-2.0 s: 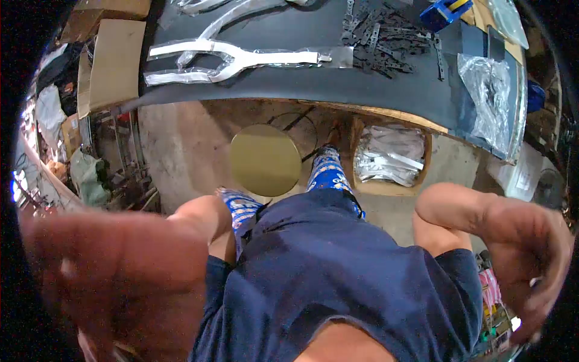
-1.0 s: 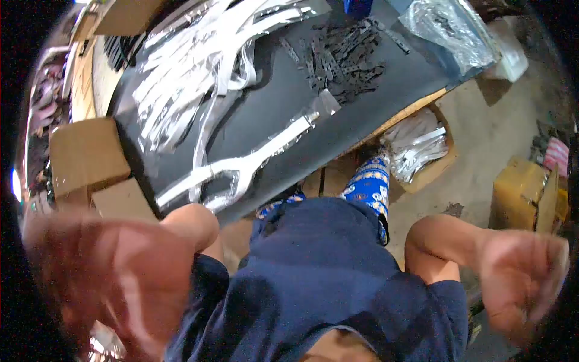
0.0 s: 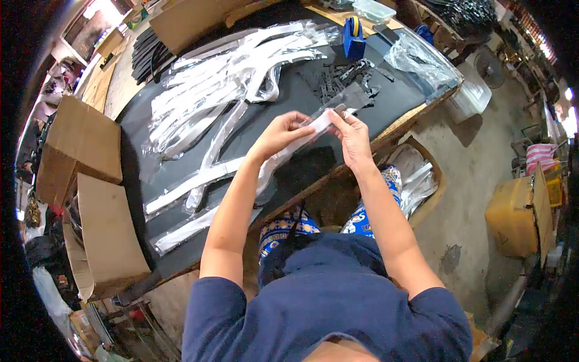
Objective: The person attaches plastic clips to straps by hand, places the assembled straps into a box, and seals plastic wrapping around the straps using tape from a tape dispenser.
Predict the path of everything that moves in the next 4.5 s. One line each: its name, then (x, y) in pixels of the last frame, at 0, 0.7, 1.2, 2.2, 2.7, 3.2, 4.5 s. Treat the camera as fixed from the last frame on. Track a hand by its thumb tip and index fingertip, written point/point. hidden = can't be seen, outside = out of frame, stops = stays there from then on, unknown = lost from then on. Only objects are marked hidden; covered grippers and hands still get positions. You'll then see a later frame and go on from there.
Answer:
white Y-shaped strap in plastic wrap: (266, 168) (280, 164) (275, 164) (281, 157) stops
left hand: (313, 132)/(311, 129) (318, 126)/(316, 129) (306, 126)/(305, 124) (315, 114)/(316, 108) (320, 120)/(320, 111) (318, 123)/(331, 103) (313, 104)/(315, 103)
right hand: (332, 112)/(328, 113) (330, 105)/(328, 103) (311, 117)/(307, 116) (343, 100)/(346, 87) (333, 106)/(333, 101) (332, 109)/(334, 107) (352, 70)/(355, 66)

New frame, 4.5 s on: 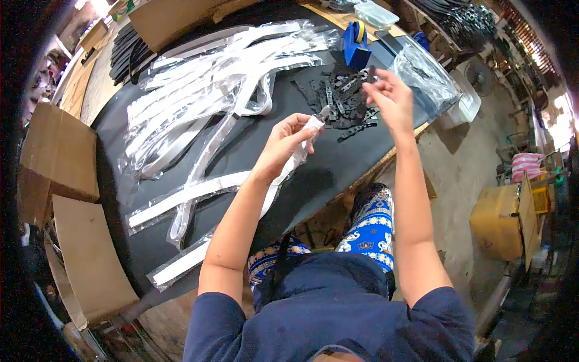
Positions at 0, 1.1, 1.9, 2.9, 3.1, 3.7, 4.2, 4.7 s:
white Y-shaped strap in plastic wrap: (276, 183) (254, 179) (259, 178) (267, 179) (269, 180) (267, 177) (264, 176) (290, 199)
black plastic clip: (370, 80) (324, 140) (337, 132) (339, 134) (341, 139) (349, 128) (346, 135) (347, 133)
left hand: (317, 128)/(319, 124) (317, 126)/(323, 115) (327, 138)/(330, 130) (338, 148)/(340, 132) (342, 148)/(341, 138) (341, 147)/(338, 136) (336, 148)/(334, 145) (340, 142)/(345, 149)
right hand: (362, 88)/(366, 83) (328, 154)/(327, 142) (345, 138)/(350, 134) (352, 143)/(352, 138) (352, 144)/(353, 139) (355, 119)/(356, 134) (349, 128)/(356, 136) (355, 116)/(359, 137)

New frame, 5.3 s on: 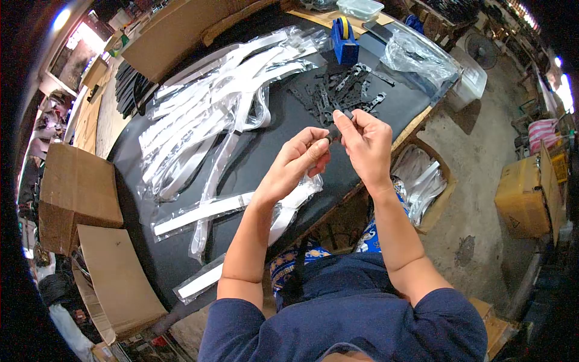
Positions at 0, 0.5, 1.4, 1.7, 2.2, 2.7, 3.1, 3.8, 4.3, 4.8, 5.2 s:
white Y-shaped strap in plastic wrap: (286, 206) (288, 206) (273, 182) (273, 181) (279, 183) (276, 185) (276, 187) (289, 195) (299, 188) (286, 183) (434, 21)
black plastic clip: (334, 132) (332, 131) (350, 148) (348, 150) (349, 154) (353, 161) (351, 167) (363, 131) (361, 133) (386, 74) hidden
left hand: (325, 137)/(334, 145) (323, 137)/(327, 152) (337, 158)/(339, 147) (340, 159)/(341, 149) (349, 162)/(346, 144) (345, 169)/(346, 161) (346, 175)/(348, 165) (346, 151)/(343, 144) (374, 118)/(368, 110) (416, 54)/(394, 33) (308, 136)/(344, 76)
right hand: (339, 114)/(351, 138) (336, 112)/(349, 137) (355, 151)/(352, 142) (358, 148)/(352, 146) (369, 150)/(364, 147) (365, 163)/(366, 158) (367, 167)/(359, 163) (375, 124)/(374, 115) (378, 113)/(369, 103) (284, 172)/(277, 165) outside

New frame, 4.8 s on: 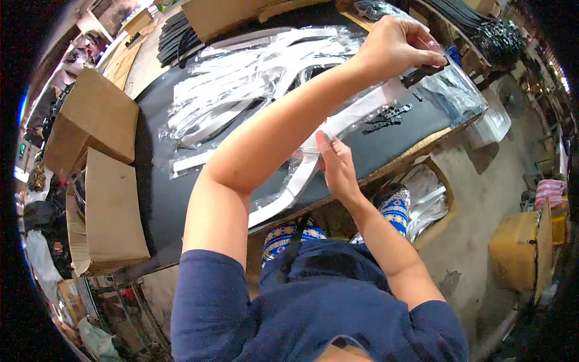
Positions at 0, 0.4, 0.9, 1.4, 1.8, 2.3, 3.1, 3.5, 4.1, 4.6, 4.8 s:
white Y-shaped strap in plastic wrap: (317, 143) (442, 36) (502, 58) (514, 143) (495, 161) (485, 185) (475, 193) (444, 201) (449, 185) (439, 197) (439, 197)
left hand: (443, 65)/(431, 47) (366, 77)/(388, 64) (501, 135)/(498, 110) (505, 179)/(507, 164) (511, 166)/(512, 156) (498, 166)/(491, 160) (428, 163)/(435, 158) (426, 161)/(431, 157) (438, 156)/(447, 147) (329, 65)/(321, 57) (324, 69)/(316, 56)
right hand: (316, 135)/(308, 132) (487, 27)/outside unknown

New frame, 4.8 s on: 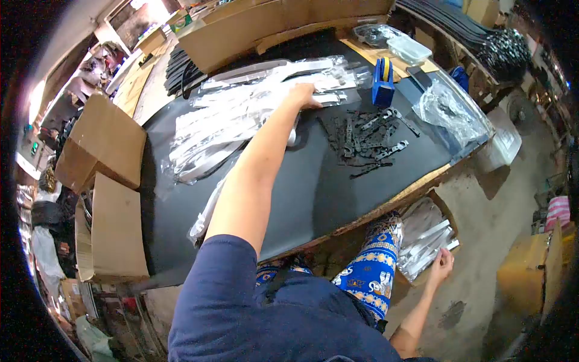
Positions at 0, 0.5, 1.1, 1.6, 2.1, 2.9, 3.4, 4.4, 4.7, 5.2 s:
white Y-shaped strap in plastic wrap: (280, 109) (282, 152) (292, 183) (288, 179) (294, 184) (286, 186) (284, 171) (271, 170) stops
black plastic clip: hidden hidden hidden hidden hidden hidden (349, 145) (331, 175) (327, 181) (337, 167)
left hand: (318, 105)/(310, 91) (323, 113)/(324, 115) (344, 152)/(346, 149) (328, 142)/(332, 124) (340, 153)/(344, 148) (338, 148)/(348, 152) (300, 121)/(312, 119) (327, 141)/(332, 135) (330, 145)/(335, 132) (338, 154)/(343, 138)
right hand: (439, 253)/(442, 249) (375, 145)/(352, 143) (364, 137)/(361, 134) (326, 160)/(325, 152) (349, 164)/(356, 148) (354, 134)/(351, 134) (355, 146)/(363, 147) (333, 189)/(338, 191) (332, 193)/(332, 195) (344, 178)/(339, 172)

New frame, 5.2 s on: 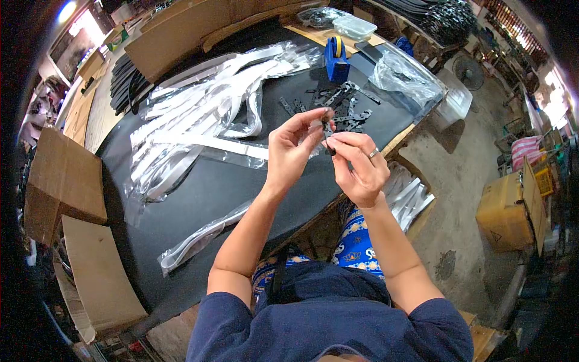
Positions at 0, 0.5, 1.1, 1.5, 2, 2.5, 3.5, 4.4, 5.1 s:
white Y-shaped strap in plastic wrap: (264, 154) (265, 153) (272, 150) (266, 148) (270, 149) (285, 153) (291, 154) (292, 158) (297, 158)
black plastic clip: (327, 138) (333, 133) (342, 134) (337, 133) (334, 111) (332, 142) (349, 133) (363, 141) (376, 158)
left hand: (322, 126)/(323, 110) (329, 136)/(330, 121) (333, 144)/(334, 135) (331, 142)/(329, 133) (340, 145)/(327, 111) (339, 154)/(338, 137) (341, 147)/(340, 135) (351, 161)/(345, 146) (363, 172)/(361, 163)
right hand: (336, 147)/(333, 141) (342, 141)/(339, 135) (351, 131)/(350, 118) (346, 130)/(347, 122) (345, 136)/(344, 130) (345, 142)/(345, 134) (361, 115)/(360, 124) (381, 126)/(367, 134) (386, 154)/(377, 154)

